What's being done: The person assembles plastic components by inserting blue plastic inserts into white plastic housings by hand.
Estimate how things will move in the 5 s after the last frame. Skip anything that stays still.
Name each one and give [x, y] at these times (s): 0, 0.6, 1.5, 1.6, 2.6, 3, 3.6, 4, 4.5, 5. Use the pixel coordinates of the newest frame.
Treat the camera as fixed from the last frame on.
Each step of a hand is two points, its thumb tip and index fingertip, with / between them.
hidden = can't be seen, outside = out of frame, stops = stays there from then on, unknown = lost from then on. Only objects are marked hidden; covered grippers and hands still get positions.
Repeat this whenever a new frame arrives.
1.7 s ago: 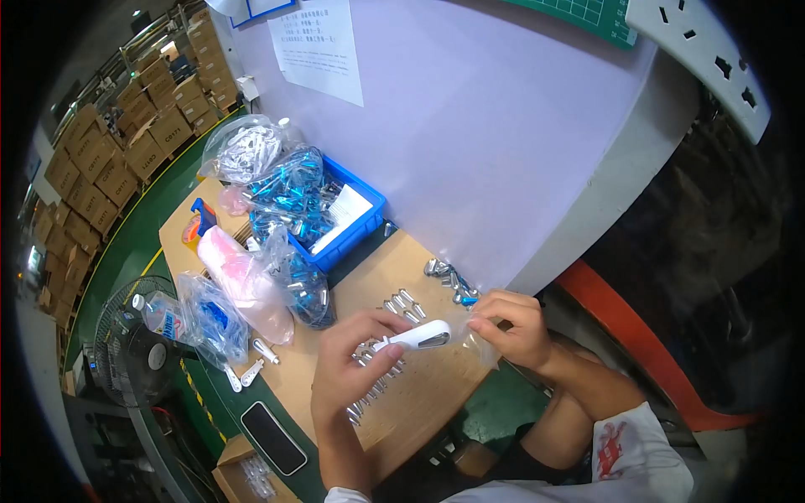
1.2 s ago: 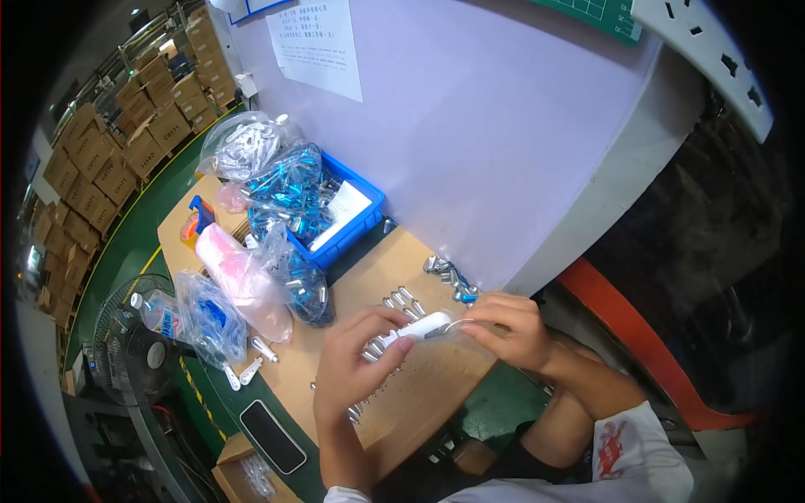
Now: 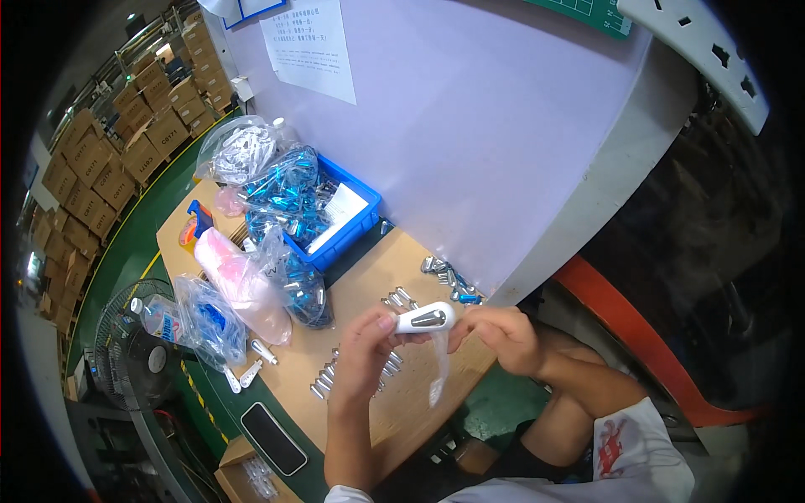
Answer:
white plastic housing with chrome insert: [421, 319] [429, 328] [429, 353] [431, 351] [446, 336] [451, 339] [447, 318] [456, 307] [453, 317] [458, 313]
small clear plastic bag: [440, 368] [436, 362] [446, 330] [446, 335] [452, 335] [457, 344] [444, 320] [443, 312] [440, 324] [439, 319]
left hand: [384, 316]/[407, 322] [398, 322]/[413, 334] [427, 363]/[412, 356] [434, 361]/[420, 354] [449, 348]/[443, 326] [463, 363]/[453, 324] [423, 330]/[423, 307] [404, 317]/[406, 313] [420, 328]/[418, 306] [379, 304]/[375, 290]
right hand: [460, 355]/[458, 338] [456, 345]/[462, 334] [472, 356]/[473, 348] [472, 359]/[472, 350] [476, 329]/[481, 323] [472, 336]/[479, 330] [462, 330]/[453, 308] [469, 324]/[463, 295] [463, 329]/[460, 304] [466, 328]/[462, 303]

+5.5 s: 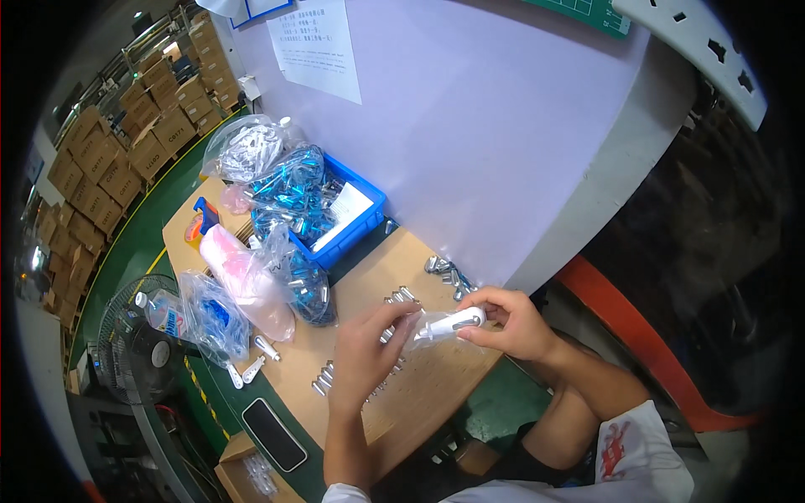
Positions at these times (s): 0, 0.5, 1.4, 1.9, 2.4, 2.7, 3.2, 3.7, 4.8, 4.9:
white plastic housing with chrome insert: [454, 323] [457, 318] [455, 318] [449, 316] [446, 317] [445, 322] [457, 313] [450, 334] [275, 474] [273, 476]
small clear plastic bag: [440, 328] [440, 323] [444, 320] [438, 320] [438, 320] [439, 325] [452, 318] [452, 336] [275, 474] [273, 476]
left hand: [409, 321]/[413, 304] [394, 307]/[394, 301] [415, 316]/[416, 299] [437, 330]/[429, 306] [432, 334]/[431, 322] [431, 333]/[427, 320] [440, 326]/[433, 306] [408, 390]/[399, 367] [280, 474]/[269, 470] [277, 478]/[266, 477]
right hand: [462, 334]/[458, 312] [466, 330]/[463, 306] [467, 331]/[466, 305] [464, 330]/[462, 301] [463, 332]/[458, 299] [458, 337]/[455, 303] [471, 328]/[466, 299] [471, 351]/[464, 293] [438, 365]/[425, 352] [436, 367]/[423, 355]

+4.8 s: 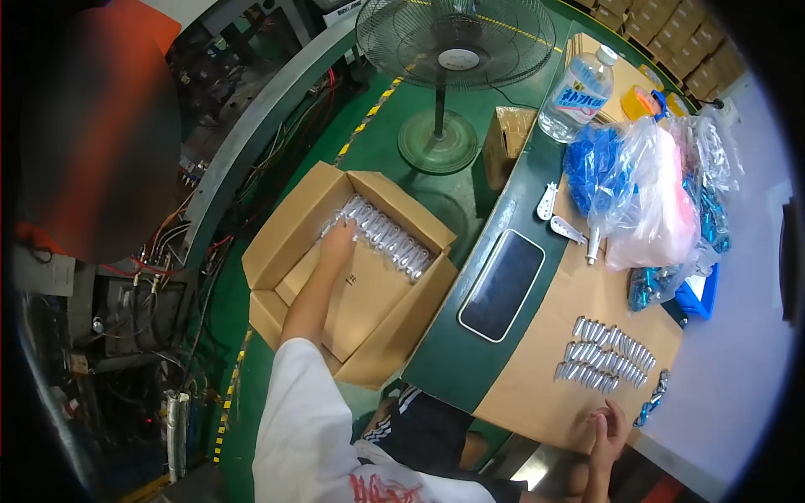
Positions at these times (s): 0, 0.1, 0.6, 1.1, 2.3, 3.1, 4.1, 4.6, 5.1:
left hand: [354, 243]/[352, 229] [350, 245]/[345, 231] [345, 253]/[337, 249] [345, 250]/[337, 252] [470, 477]/[477, 470] [486, 454]/[493, 445] stops
right hand: [600, 417]/[607, 401] [598, 416]/[604, 399] [598, 415]/[604, 400] [601, 418]/[607, 405] [607, 438]/[608, 424] [627, 444]/[626, 437] [632, 445]/[629, 439] [633, 443]/[631, 437] [627, 443]/[626, 438]

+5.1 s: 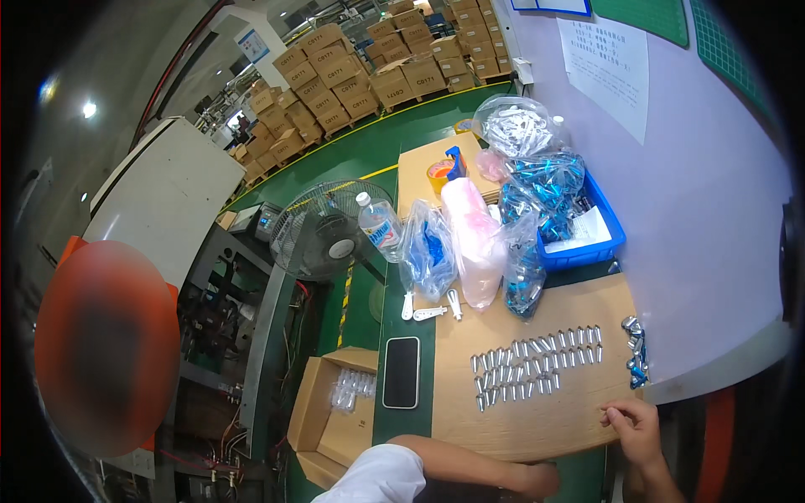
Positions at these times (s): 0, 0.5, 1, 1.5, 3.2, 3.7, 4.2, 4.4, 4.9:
right hand: [610, 413]/[607, 410] [598, 426]/[597, 419] [579, 456]/[584, 437] stops

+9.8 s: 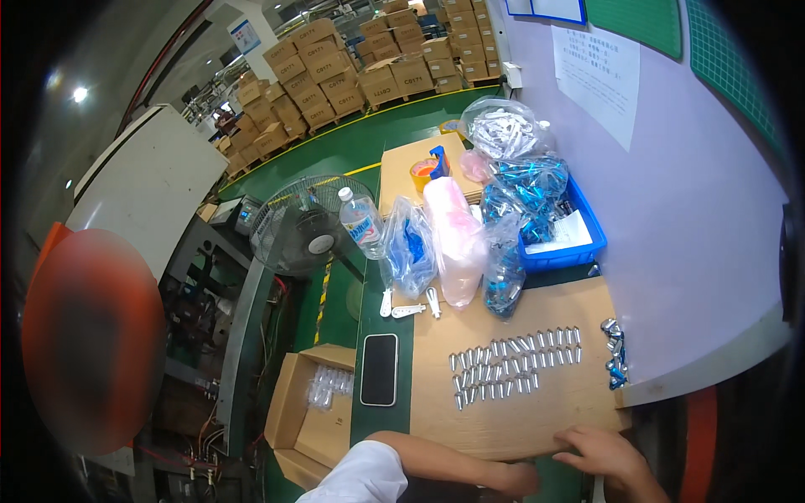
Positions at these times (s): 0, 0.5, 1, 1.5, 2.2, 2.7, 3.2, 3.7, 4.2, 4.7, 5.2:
right hand: [558, 458]/[561, 439] [557, 458]/[561, 439] [558, 458]/[562, 439] [556, 458]/[560, 438] [539, 456]/[546, 440] [524, 456]/[530, 445] [519, 458]/[524, 443] [509, 467]/[515, 462] [520, 469]/[519, 454] [531, 465]/[531, 448] [525, 477]/[524, 459]

